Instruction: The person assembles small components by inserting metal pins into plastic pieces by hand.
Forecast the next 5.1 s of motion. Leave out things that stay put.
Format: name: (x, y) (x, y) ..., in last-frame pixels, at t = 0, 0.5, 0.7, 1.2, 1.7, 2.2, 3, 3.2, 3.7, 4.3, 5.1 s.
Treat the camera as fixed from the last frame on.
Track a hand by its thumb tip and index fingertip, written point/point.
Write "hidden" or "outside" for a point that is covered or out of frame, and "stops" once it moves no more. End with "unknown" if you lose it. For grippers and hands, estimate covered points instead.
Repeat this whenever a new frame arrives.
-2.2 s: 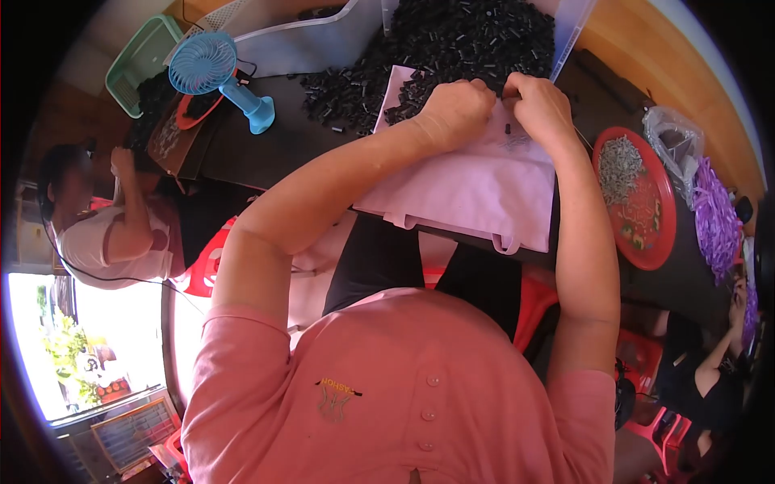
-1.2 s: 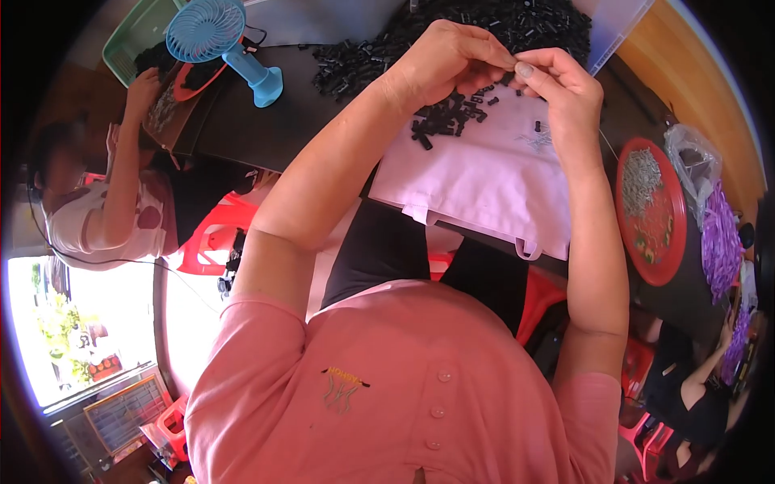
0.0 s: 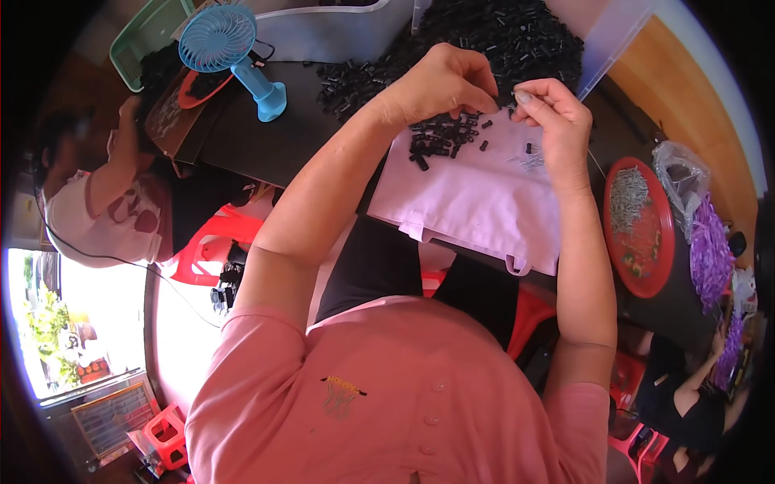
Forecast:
small black plastic cap: (529, 148) (529, 148) (529, 148) (529, 148) (514, 137) (509, 134) (515, 108) (516, 101) stops
black plastic piece: (512, 98) (511, 97) (509, 97) (499, 83) (500, 82) (496, 82) (499, 88) (502, 96) (508, 93) stops
left hand: (490, 107)/(489, 98) (501, 105)/(503, 95) (502, 103)/(503, 97) (496, 84)/(498, 85) (492, 82)/(498, 84) (489, 81)/(493, 82) (489, 89)/(494, 90) (495, 94)/(498, 95) (504, 97)/(504, 99) (508, 103)/(509, 104) (508, 102)/(508, 101)
right hand: (521, 93)/(517, 91) (518, 97)/(517, 94) (516, 99)/(517, 94) (540, 117)/(540, 112) (532, 138)/(529, 132) (516, 132)/(512, 128) (515, 128)/(516, 124) (520, 99)/(515, 94) (519, 88)/(514, 83) stops

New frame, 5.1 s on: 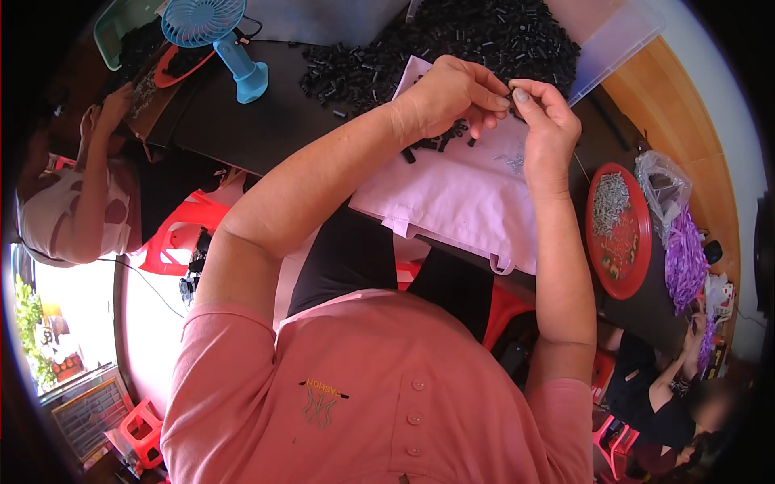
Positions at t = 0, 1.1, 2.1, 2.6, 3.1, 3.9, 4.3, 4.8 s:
left hand: (506, 101)/(505, 100) (503, 100)/(502, 99) (493, 90)/(492, 90) (505, 94)/(503, 100) (502, 80)/(500, 95) outside (474, 97)/(477, 94) (466, 102)/(473, 97)
right hand: (517, 92)/(513, 83) (517, 92)/(512, 85) (495, 104)/(501, 85) (495, 105)/(513, 91) (495, 104)/(519, 102) (527, 92)/(541, 85) (508, 113)/(502, 105) (502, 111)/(491, 103)

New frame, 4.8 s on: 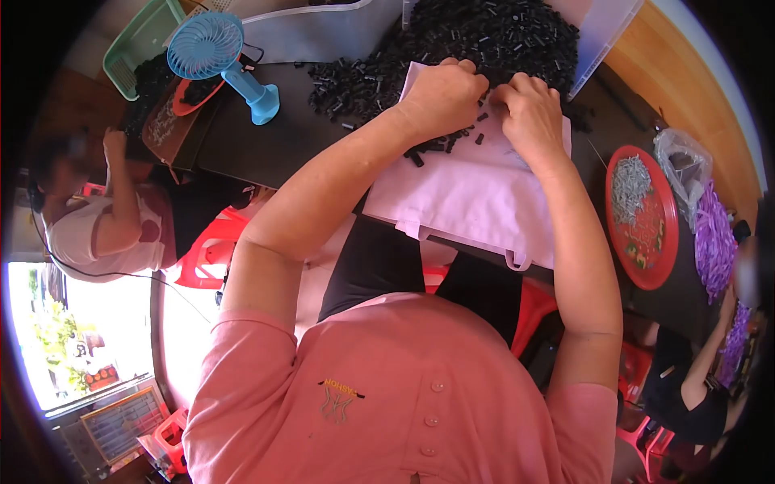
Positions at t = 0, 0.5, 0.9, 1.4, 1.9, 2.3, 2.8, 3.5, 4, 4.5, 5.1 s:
black plastic piece: hidden hidden (498, 91) (498, 84) (501, 87) (502, 86) (505, 88) (502, 88) (498, 89) (482, 79) (490, 88)
left hand: (469, 100)/(475, 94) (474, 103)/(477, 98) (493, 87)/(493, 96) (494, 79)/(493, 90) (475, 102)/(474, 100) (477, 96)/(477, 89) (493, 87)/(496, 80) (493, 93)/(496, 77) (494, 97)/(498, 81) (477, 84)/(483, 74) (485, 89)/(485, 83)
right hand: (506, 105)/(494, 98) (502, 103)/(497, 103) (503, 89)/(505, 86) (503, 88)/(503, 81) (506, 87)/(505, 82) (507, 87)/(506, 83) (511, 86)/(508, 83) (509, 88)/(504, 84) (503, 90)/(501, 87) (488, 112)/(484, 105) (496, 99)/(498, 98)

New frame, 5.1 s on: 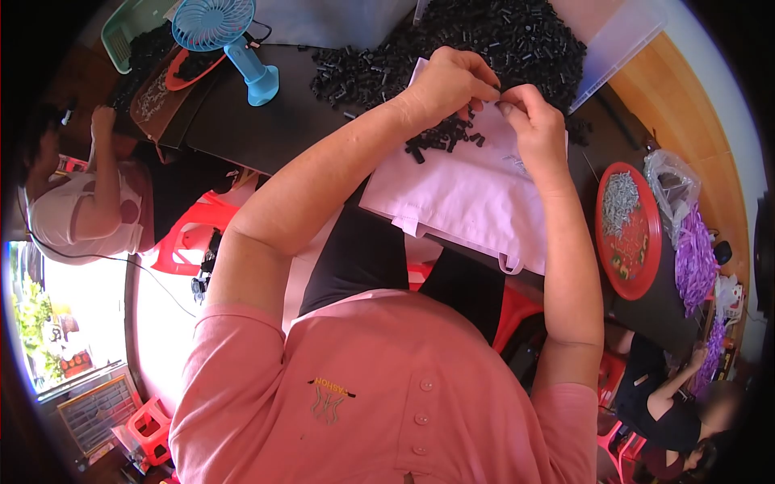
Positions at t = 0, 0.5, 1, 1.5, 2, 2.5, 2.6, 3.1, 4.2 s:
left hand: (495, 94)/(495, 88) (500, 104)/(498, 98) (502, 110)/(500, 105) (505, 113)/(502, 109) (503, 112)/(502, 110) (504, 112)/(501, 110) (504, 112)/(501, 110) stops
right hand: (504, 105)/(505, 104) (515, 98)/(510, 90) (513, 100)/(510, 90) (515, 99)/(511, 89) (514, 100)/(509, 90) (513, 101)/(510, 91) (513, 101)/(509, 90) (511, 101)/(508, 92) (506, 102)/(504, 96)

